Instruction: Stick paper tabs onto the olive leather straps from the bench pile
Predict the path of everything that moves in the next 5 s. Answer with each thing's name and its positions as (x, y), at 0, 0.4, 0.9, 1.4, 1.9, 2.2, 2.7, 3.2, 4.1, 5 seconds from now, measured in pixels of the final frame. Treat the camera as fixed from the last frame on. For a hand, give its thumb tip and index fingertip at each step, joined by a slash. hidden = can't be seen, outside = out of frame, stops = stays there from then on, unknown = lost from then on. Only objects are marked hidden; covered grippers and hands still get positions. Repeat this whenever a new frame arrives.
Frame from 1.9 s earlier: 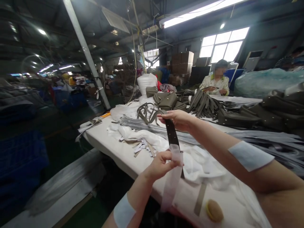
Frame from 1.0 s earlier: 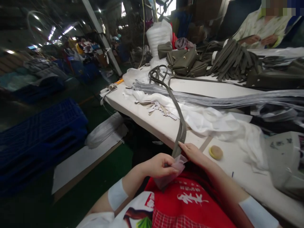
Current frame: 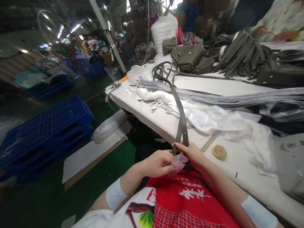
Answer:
pair of olive leather straps: (182, 120) (195, 115) (195, 115) (189, 111) (183, 116) (193, 114) (183, 121) (202, 132) (190, 123) (207, 126)
translucent white strap sleeve: (177, 165) (171, 155) (176, 154) (177, 151) (173, 159) (170, 161) (172, 157) (172, 157) (169, 151) (168, 151)
left hand: (176, 169)/(171, 174) (175, 158)/(169, 164) (178, 157)/(174, 163) (180, 152)/(178, 158) (179, 156)/(174, 161) (177, 152)/(174, 159) (181, 152)/(175, 157) (183, 151)/(178, 156) (179, 143)/(178, 144) (182, 138)/(178, 150)
right hand: (176, 143)/(174, 147) (192, 133)/(187, 132) (190, 135)/(185, 132) (182, 136)/(177, 138) (183, 132)/(183, 138) (177, 142)/(178, 148) (244, 113)/(207, 122) (217, 117)/(191, 123) (187, 131)/(182, 128) (235, 98)/(221, 102)

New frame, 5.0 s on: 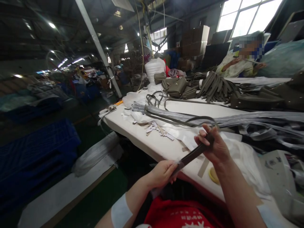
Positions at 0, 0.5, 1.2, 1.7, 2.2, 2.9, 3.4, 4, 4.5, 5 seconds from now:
pair of olive leather straps: (199, 150) (190, 152) (191, 150) (186, 150) (187, 146) (191, 146) (190, 140) (192, 138) (191, 143) (195, 149)
translucent white strap sleeve: (166, 179) (168, 184) (169, 180) (172, 178) (174, 178) (179, 170) (179, 169) (183, 164) (184, 168) (189, 168)
left hand: (179, 164)/(176, 177) (179, 158)/(176, 170) (178, 158)/(177, 171) (178, 156)/(179, 168) (179, 152)/(179, 164) (182, 151)/(183, 162) (185, 140)/(187, 153) (190, 124)/(193, 134) (197, 107)/(198, 120) (205, 104)/(204, 117)
right hand: (215, 125)/(206, 128) (194, 137)/(192, 148) (203, 126)/(200, 136) (190, 134)/(185, 141) (185, 138)/(177, 145) (193, 130)/(183, 136) (194, 116)/(181, 125) (194, 92)/(179, 114) (200, 68)/(184, 96) (225, 33)/(207, 78)

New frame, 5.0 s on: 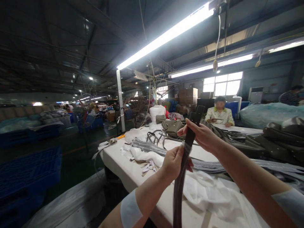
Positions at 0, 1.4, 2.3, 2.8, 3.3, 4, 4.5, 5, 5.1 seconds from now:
pair of olive leather straps: (181, 177) (170, 182) (182, 198) (196, 161) (199, 160) hidden hidden hidden hidden
translucent white strap sleeve: (178, 196) (170, 192) (187, 203) (196, 161) (199, 160) hidden hidden hidden hidden
left hand: (184, 145)/(189, 155) (172, 134)/(178, 141) (126, 136)/(129, 138) (132, 128)/(134, 130) unknown
right hand: (186, 118)/(185, 131) (174, 165)/(167, 149) unknown

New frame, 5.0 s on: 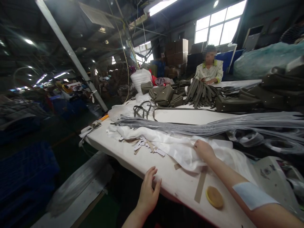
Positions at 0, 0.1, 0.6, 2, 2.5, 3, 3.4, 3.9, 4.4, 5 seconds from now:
translucent white strap sleeve: (194, 144) (194, 145) (196, 146) (193, 145) (168, 184) (154, 195) (174, 217) (181, 207) (185, 226) (188, 214)
left hand: (159, 180)/(158, 171) (159, 180)/(159, 171) (161, 180)/(161, 173) (160, 183)/(160, 174) (128, 144)/(126, 141) (112, 185)/(109, 177) outside/(175, 201) (145, 205)/(148, 208) outside/(157, 206) (178, 212)/(183, 223)

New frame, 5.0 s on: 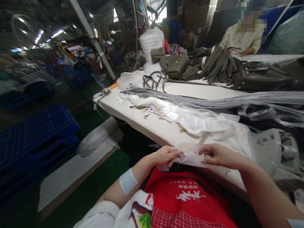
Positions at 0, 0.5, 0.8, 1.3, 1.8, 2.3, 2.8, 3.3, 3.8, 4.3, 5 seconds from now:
translucent white strap sleeve: (188, 156) (185, 148) (189, 154) (172, 148) (176, 145) (180, 148) (179, 147) (177, 154) (176, 146) stops
left hand: (181, 153)/(182, 161) (176, 144)/(181, 146) (184, 151)/(185, 159) (173, 137)/(180, 145) (175, 139)/(181, 138) (167, 135)/(169, 134) (173, 138)/(178, 131) (182, 143)/(181, 147) (186, 151)/(182, 150) (183, 151)/(179, 153) (183, 152)/(180, 152)
right hand: (202, 162)/(200, 158) (196, 153)/(197, 156) (187, 147)/(184, 144) (192, 136)/(188, 140) (181, 142)/(182, 145) (184, 136)/(190, 142) (185, 134)/(190, 143) (183, 141)/(185, 133) (181, 143)/(185, 150) (177, 148)/(179, 152) (181, 140)/(179, 137)

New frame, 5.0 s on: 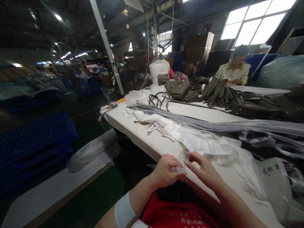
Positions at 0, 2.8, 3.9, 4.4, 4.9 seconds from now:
translucent white strap sleeve: (181, 170) (175, 142) (179, 176) (176, 181) (182, 179)
pair of olive leather straps: (196, 104) (243, 108) (208, 150) (233, 157) (220, 154)
left hand: (188, 175)/(185, 175) (176, 146)/(177, 152) (186, 181)/(185, 191) (182, 174)/(184, 184) (187, 180)/(188, 191)
right hand: (186, 162)/(184, 159) (246, 121)/(244, 118) (196, 163)/(192, 161) (219, 156)/(215, 154) (208, 160)/(202, 159)

